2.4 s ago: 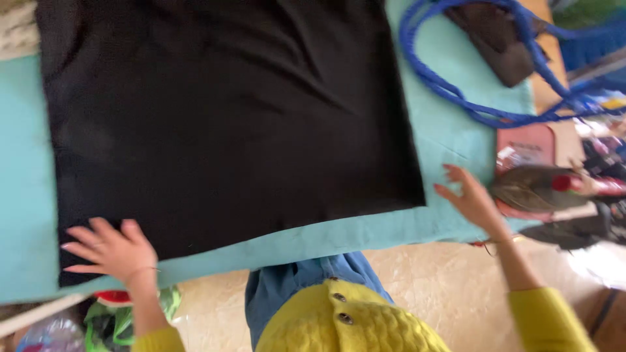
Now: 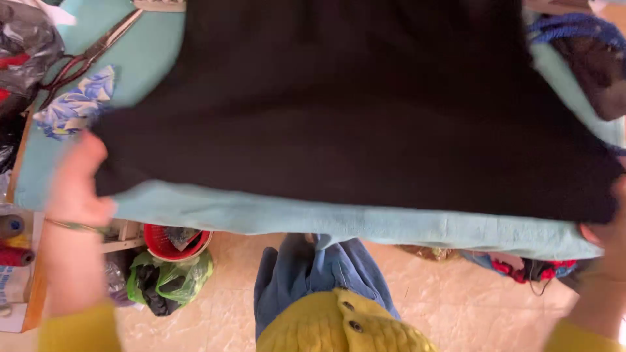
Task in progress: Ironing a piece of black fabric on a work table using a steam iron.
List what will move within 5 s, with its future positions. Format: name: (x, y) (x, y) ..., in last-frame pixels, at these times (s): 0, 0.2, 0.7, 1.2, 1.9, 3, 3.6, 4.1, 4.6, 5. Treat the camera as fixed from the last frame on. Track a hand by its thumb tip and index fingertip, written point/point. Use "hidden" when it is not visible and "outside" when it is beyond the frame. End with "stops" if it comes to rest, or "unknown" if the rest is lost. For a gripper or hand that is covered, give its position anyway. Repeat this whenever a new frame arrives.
black fabric: (352, 112) (344, 127) (346, 144) (338, 128) (347, 110) stops
steam iron with blue hose: (623, 224) (623, 224) (623, 224) (623, 224) (623, 224) (483, 216) (460, 175) (466, 149) (474, 206) (471, 151)
left hand: (105, 195)/(100, 143) (165, 201)/(166, 191) (160, 256)/(161, 237) (170, 237)/(159, 231) (316, 194)/(301, 169) (425, 248)/(433, 238) (416, 266)/(426, 247) (425, 259)/(435, 247) (426, 254)/(431, 244) (427, 251)/(435, 236)
right hand: (583, 201)/(585, 191) (522, 219)/(524, 230) (530, 248)/(531, 247) (515, 249)/(525, 250) (538, 166)/(559, 146) (488, 207)/(500, 183) (448, 156)/(476, 147) (456, 133)/(482, 124) (463, 192)/(490, 180) (463, 128)/(491, 116)

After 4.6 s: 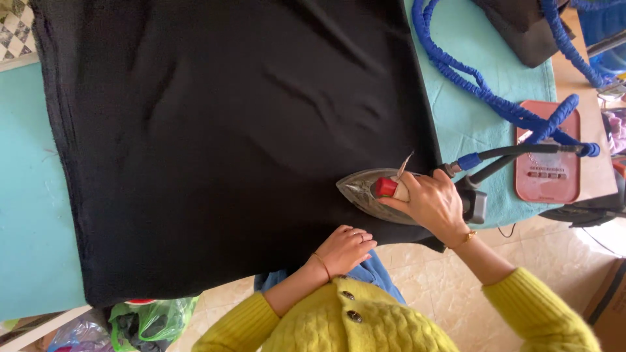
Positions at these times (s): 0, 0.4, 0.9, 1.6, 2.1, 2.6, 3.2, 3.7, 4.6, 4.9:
steam iron with blue hose: (406, 198) (392, 141) (388, 96) (404, 190) (397, 87) (400, 97) (378, 173) (340, 74) (353, 118) (343, 174)
left hand: (370, 256)/(374, 244) (370, 253)/(375, 236) (373, 255)/(376, 240) (323, 212)/(310, 179) (322, 211)/(310, 179) (320, 209)/(303, 178) (262, 192)/(237, 168) (257, 194)/(231, 171) (242, 191)/(212, 172) (184, 204)/(152, 190)
right hand: (381, 199)/(404, 180) (365, 131)/(391, 110) (362, 75)/(387, 62) (396, 165)/(416, 159) (399, 35)/(412, 54) (401, 48)/(415, 65) (363, 150)/(387, 149) (317, 26)/(344, 33) (330, 91)/(356, 89) (316, 157)/(344, 151)

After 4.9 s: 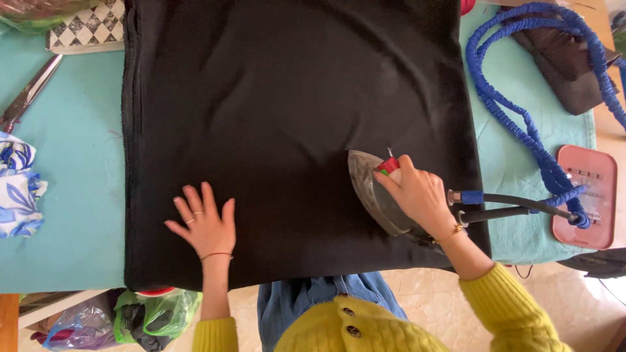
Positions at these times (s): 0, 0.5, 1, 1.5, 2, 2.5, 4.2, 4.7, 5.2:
steam iron with blue hose: (393, 194) (361, 117) (359, 102) (366, 80) (377, 109) (389, 189) (414, 101) (364, 157) (320, 185)
left hand: (233, 203)/(206, 184) (214, 204)/(184, 188) (213, 205)/(182, 189) (213, 205)/(180, 190) (213, 204)/(180, 189) (217, 204)/(183, 188) (250, 190)/(230, 169) (169, 200)/(143, 183) (184, 176)/(161, 152)
right hand: (376, 174)/(401, 171) (347, 78)/(370, 86) (345, 58)/(370, 68) (357, 31)/(378, 47) (368, 62)/(389, 76) (379, 162)/(404, 166) (391, 65)/(405, 64) (351, 124)/(370, 128) (307, 158)/(334, 165)

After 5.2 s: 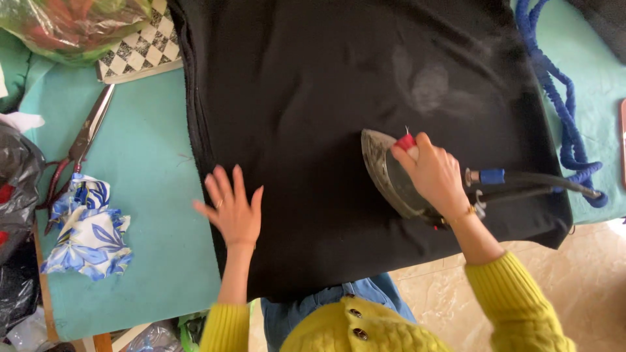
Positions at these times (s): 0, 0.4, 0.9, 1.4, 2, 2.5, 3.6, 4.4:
steam iron with blue hose: (407, 176) (397, 112) (399, 70) (407, 39) (392, 130) (386, 127) (388, 96) (394, 136)
left hand: (261, 189)/(236, 168) (231, 135)/(212, 114) (234, 106)/(217, 83) (208, 99)/(200, 80) (213, 103)/(198, 82) (203, 103)/(200, 88) (213, 103)/(200, 87) (215, 101)/(198, 84)
right hand: (393, 152)/(417, 154) (381, 73)/(407, 82) (388, 23)/(409, 37) outside/(418, 8) (378, 107)/(403, 113) (372, 104)/(399, 108) (375, 64)/(398, 71) (379, 115)/(405, 117)

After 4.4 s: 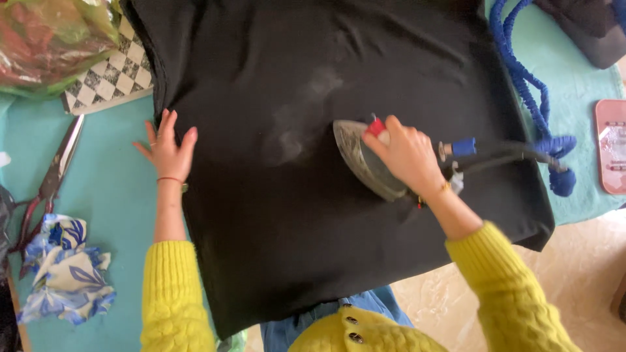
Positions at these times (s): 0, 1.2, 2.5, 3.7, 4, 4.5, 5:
steam iron with blue hose: (379, 159) (387, 152) (315, 84) (281, 189) (266, 146) (256, 112) (264, 92)
left hand: (194, 129)/(175, 112) (273, 221)/(246, 202) (213, 184)/(191, 163) (184, 153)/(180, 133) (183, 153)/(180, 132) (182, 152)/(173, 131) (179, 151)/(171, 133)
right hand: (364, 140)/(389, 139) (364, 134)/(391, 125) (290, 40)/(321, 50) (260, 173)/(288, 167) (241, 120)/(270, 117) (227, 80)/(260, 79) (234, 50)/(264, 57)

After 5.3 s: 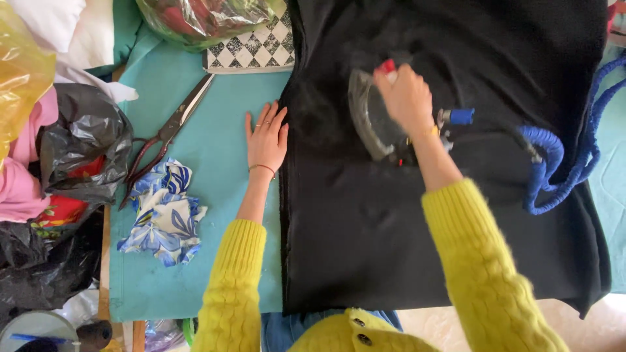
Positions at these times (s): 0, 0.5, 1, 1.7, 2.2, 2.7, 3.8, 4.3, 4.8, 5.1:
steam iron with blue hose: (385, 113) (368, 196) (345, 121) (342, 124) (342, 220) (333, 167) (336, 250) (377, 238) (385, 208) (365, 134)
left hand: (285, 124)/(286, 109) (286, 125)/(286, 107) (282, 123)/(283, 105) (276, 121)/(279, 104) (277, 121)/(278, 106) (276, 121)/(277, 106) (274, 120)/(276, 107) (297, 131)/(280, 108) stops
right hand: (377, 74)/(396, 85) (348, 178)/(371, 173) (324, 84)/(347, 90) (319, 88)/(347, 97) (323, 207)/(346, 202) (312, 140)/(336, 139) (313, 245)/(335, 234) (350, 244)/(368, 225) (359, 208)/(379, 192) (334, 122)/(360, 108)

